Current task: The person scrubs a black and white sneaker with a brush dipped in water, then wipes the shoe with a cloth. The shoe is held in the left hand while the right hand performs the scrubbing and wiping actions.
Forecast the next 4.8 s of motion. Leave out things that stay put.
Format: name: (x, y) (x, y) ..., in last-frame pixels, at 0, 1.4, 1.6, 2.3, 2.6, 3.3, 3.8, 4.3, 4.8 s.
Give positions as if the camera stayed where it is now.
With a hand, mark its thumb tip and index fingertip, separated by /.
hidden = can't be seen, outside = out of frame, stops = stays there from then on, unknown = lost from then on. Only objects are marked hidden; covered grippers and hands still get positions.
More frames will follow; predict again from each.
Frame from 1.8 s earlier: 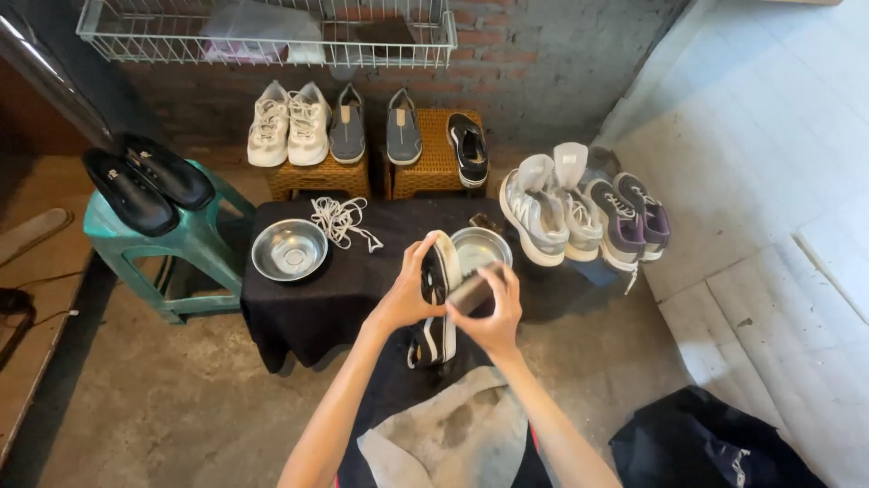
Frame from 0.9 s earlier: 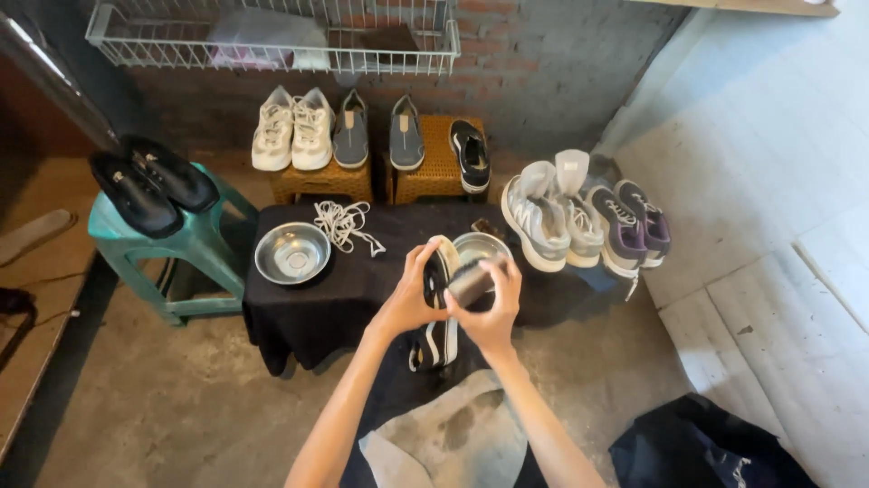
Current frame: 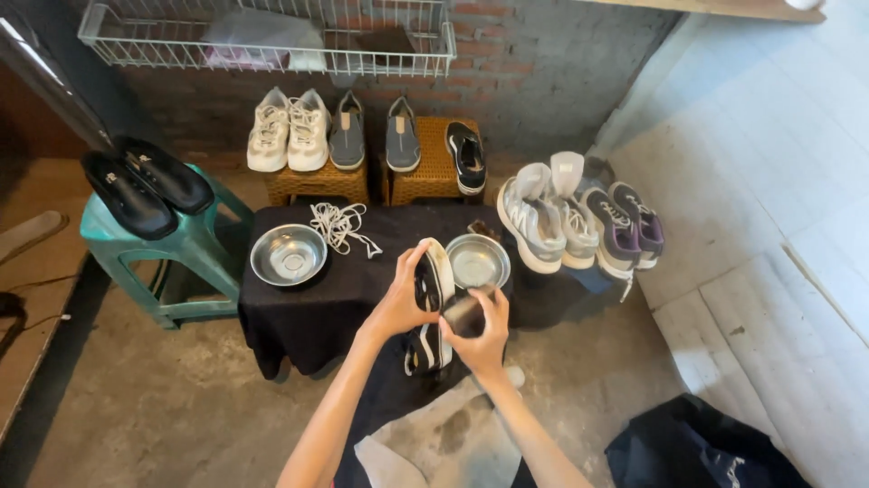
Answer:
scrubbing brush: (464, 309) (469, 279) (465, 290) (471, 270) (467, 282) (463, 304) (467, 297) (468, 275) (471, 267)
right hand: (440, 317)/(472, 293) (446, 283)/(479, 261) (442, 295)/(472, 272) (448, 275)/(479, 252) (443, 290)/(473, 265) (439, 310)/(467, 287) (443, 305)/(471, 281) (446, 283)/(475, 258) (449, 271)/(479, 248)

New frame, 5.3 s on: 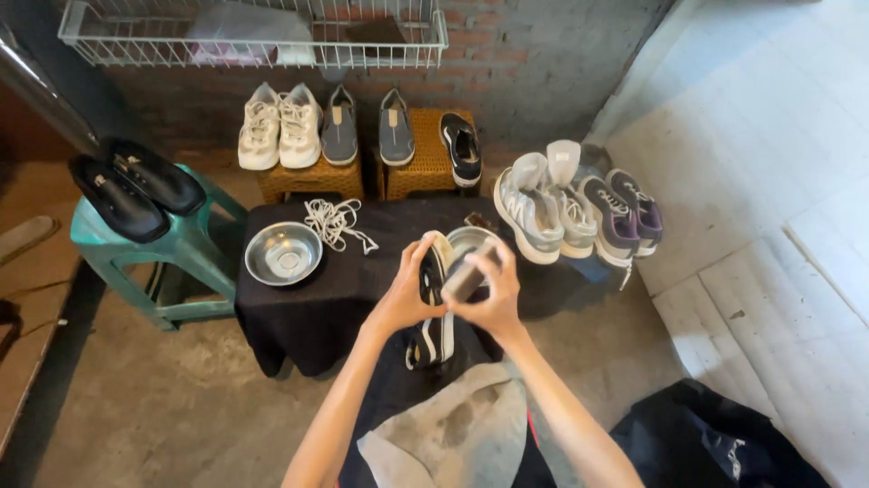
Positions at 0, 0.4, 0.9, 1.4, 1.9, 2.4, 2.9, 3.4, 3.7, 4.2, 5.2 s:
scrubbing brush: (467, 274) (458, 285) (479, 253) (458, 290) (454, 297) (465, 277) (471, 275) (479, 269) (473, 275) (486, 260) (454, 297)
right hand: (441, 293)/(470, 258) (431, 311)/(450, 268) (448, 271)/(489, 220) (441, 319)/(456, 264) (436, 328)/(450, 269) (437, 308)/(477, 251) (443, 299)/(481, 249) (449, 282)/(494, 244) (445, 291)/(488, 249) (457, 274)/(502, 237) (435, 325)/(457, 275)

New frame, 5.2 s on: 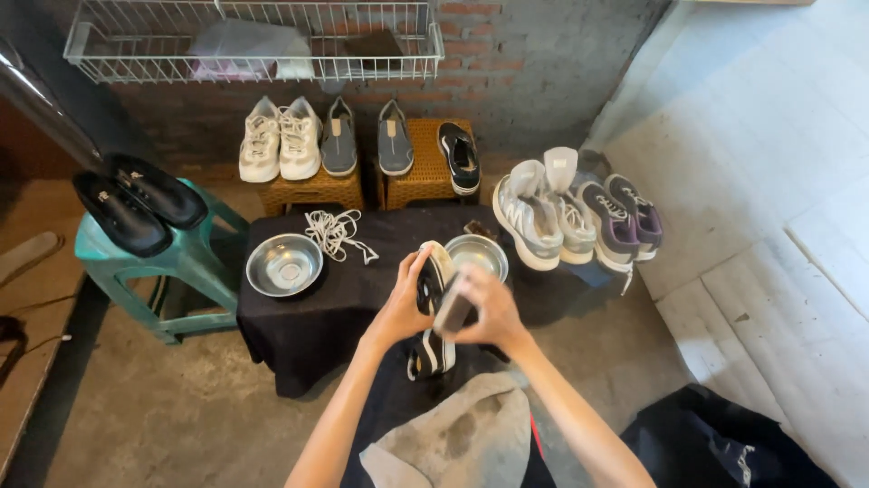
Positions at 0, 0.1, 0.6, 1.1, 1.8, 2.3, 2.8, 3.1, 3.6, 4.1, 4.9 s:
scrubbing brush: (454, 305) (477, 277) (477, 278) (468, 291) (448, 312) (451, 311) (449, 309) (454, 302) (446, 307) (454, 305) (453, 308)
right hand: (436, 333)/(456, 283) (449, 291)/(494, 252) (446, 296)/(492, 255) (439, 311)/(482, 267) (430, 340)/(451, 290) (434, 337)/(454, 292) (428, 335)/(456, 287) (425, 326)/(456, 277) (422, 331)/(447, 286) (432, 337)/(460, 283) (432, 339)/(457, 286)

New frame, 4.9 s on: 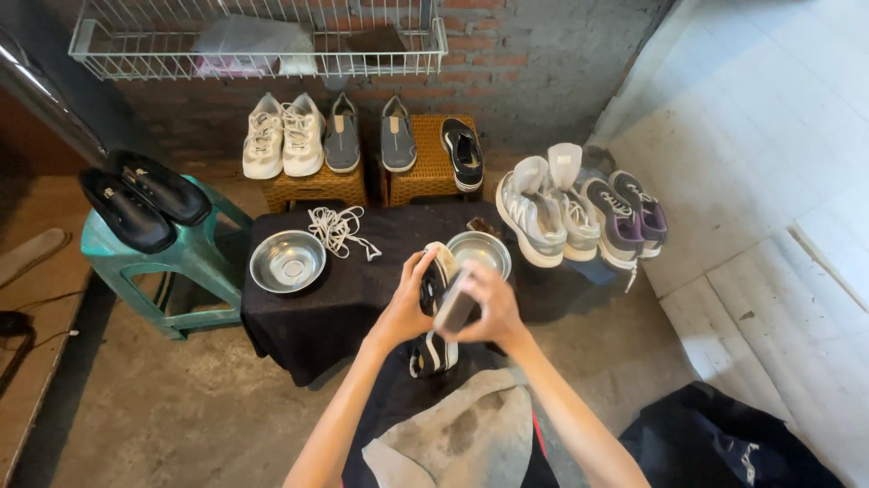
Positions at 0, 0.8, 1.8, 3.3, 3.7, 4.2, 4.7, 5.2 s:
scrubbing brush: (456, 304) (456, 293) (447, 307) (460, 297) (483, 267) (472, 281) (456, 296) (454, 305)
right hand: (435, 335)/(460, 282) (431, 322)/(462, 273) (429, 334)/(446, 285) (430, 321)/(471, 273) (451, 284)/(500, 244) (444, 304)/(482, 257) (437, 328)/(455, 277) (431, 331)/(450, 284)

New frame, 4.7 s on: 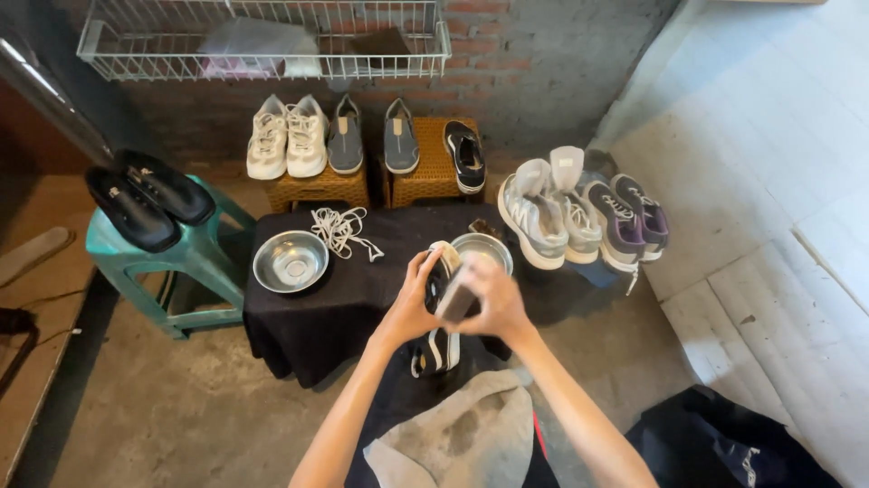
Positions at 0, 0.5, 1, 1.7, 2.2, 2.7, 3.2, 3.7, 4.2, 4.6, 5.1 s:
scrubbing brush: (458, 297) (457, 306) (454, 301) (477, 273) (472, 294) (462, 310) (461, 308) (454, 307) (463, 295) (467, 293) (457, 308)
right hand: (439, 328)/(457, 278) (433, 332)/(452, 285) (428, 331)/(453, 276) (451, 282)/(488, 245) (449, 322)/(475, 268) (441, 338)/(459, 287) (439, 333)/(457, 283) (431, 330)/(450, 281) (437, 317)/(469, 268) (440, 318)/(480, 266) (435, 331)/(464, 281)

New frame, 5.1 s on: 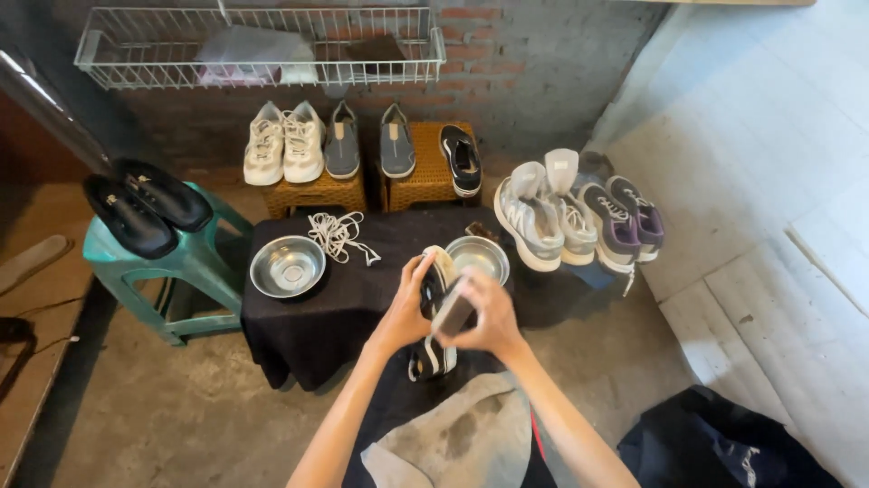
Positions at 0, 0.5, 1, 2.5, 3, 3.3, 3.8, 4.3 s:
right hand: (431, 334)/(459, 284) (431, 342)/(451, 292) (432, 344)/(455, 293) (437, 324)/(475, 283) (438, 319)/(473, 276) (431, 304)/(472, 263) (430, 317)/(468, 278) (432, 320)/(466, 284)

